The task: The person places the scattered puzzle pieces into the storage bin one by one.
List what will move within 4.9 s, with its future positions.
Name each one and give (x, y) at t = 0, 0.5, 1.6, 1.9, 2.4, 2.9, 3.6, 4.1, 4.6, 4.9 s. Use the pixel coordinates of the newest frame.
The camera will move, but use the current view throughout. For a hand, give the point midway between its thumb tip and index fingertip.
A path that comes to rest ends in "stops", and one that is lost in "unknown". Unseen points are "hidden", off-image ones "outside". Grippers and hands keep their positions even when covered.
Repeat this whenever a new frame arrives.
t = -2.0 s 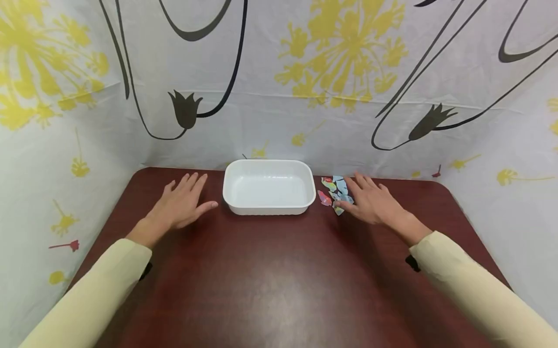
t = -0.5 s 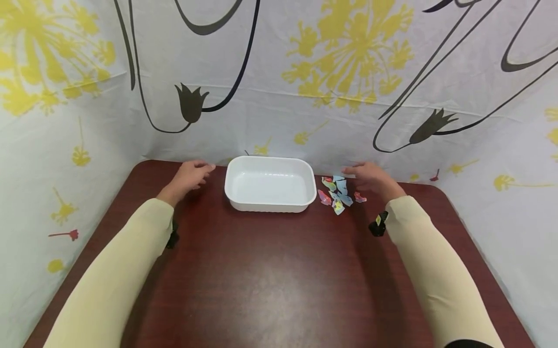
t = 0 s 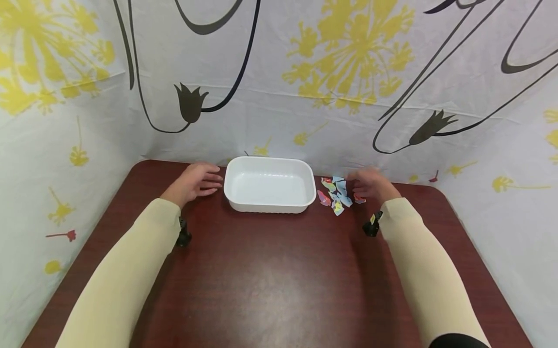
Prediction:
light blue puzzle piece: (341, 188) (341, 188) (341, 186) (342, 186) (340, 187) (335, 186) (329, 183) (315, 181) (303, 178) (295, 175)
right hand: (356, 176) (348, 183) (350, 183) (349, 181) (347, 181) (342, 183) (333, 178) (317, 174) (308, 170) (301, 167)

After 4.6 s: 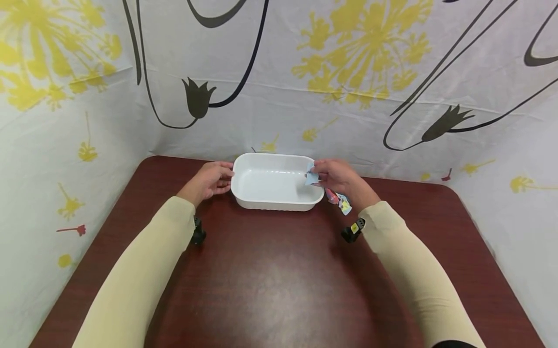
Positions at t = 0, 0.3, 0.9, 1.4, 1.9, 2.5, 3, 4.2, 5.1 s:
light blue puzzle piece: (311, 176) (303, 172) (288, 173) (274, 173) (262, 174) (254, 178) (251, 178) stops
right hand: (316, 167) (309, 164) (296, 164) (282, 166) (270, 168) (265, 172) (262, 173) (261, 167) (287, 154)

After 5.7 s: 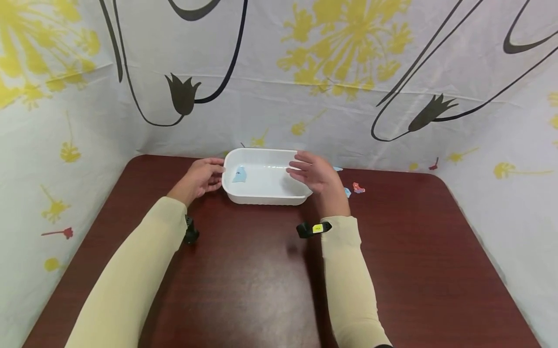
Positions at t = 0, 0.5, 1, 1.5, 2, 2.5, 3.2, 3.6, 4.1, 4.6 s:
right hand: (303, 154) (326, 156) (340, 156) (337, 160) (335, 167) (333, 173) (332, 176) (334, 172) stops

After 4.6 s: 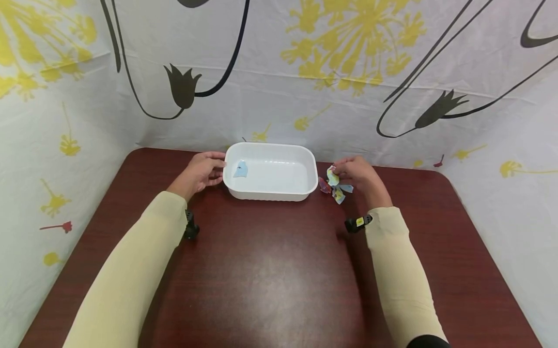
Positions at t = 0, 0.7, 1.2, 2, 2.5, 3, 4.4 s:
green and red puzzle piece: (332, 176) (326, 173) (312, 166) (296, 161) (283, 160) (276, 163) (255, 168)
right hand: (338, 168) (335, 167) (321, 161) (302, 158) (291, 158) (284, 161) (265, 168)

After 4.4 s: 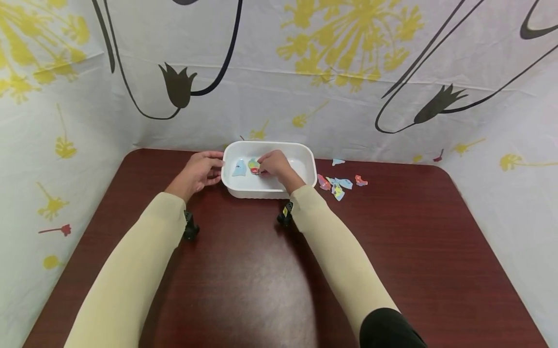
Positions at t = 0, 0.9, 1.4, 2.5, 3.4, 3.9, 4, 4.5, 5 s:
right hand: (264, 167) (265, 166) (270, 158) (315, 160) (339, 180) (346, 190) stops

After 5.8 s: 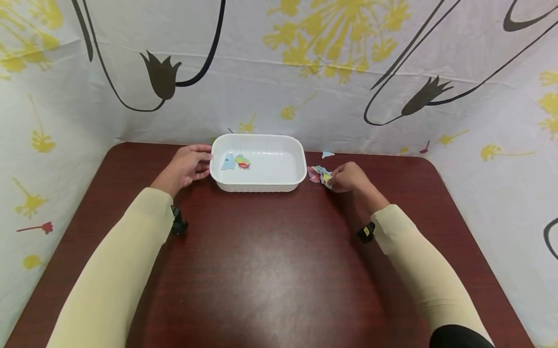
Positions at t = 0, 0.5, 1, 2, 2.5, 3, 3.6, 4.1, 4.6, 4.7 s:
blue and yellow puzzle piece: (325, 177) (325, 166) (313, 154) (280, 153) (271, 157) (264, 161) (258, 164) stops
right hand: (334, 181) (334, 168) (323, 155) (288, 153) (280, 156) (273, 159) (267, 163) (268, 162) stops

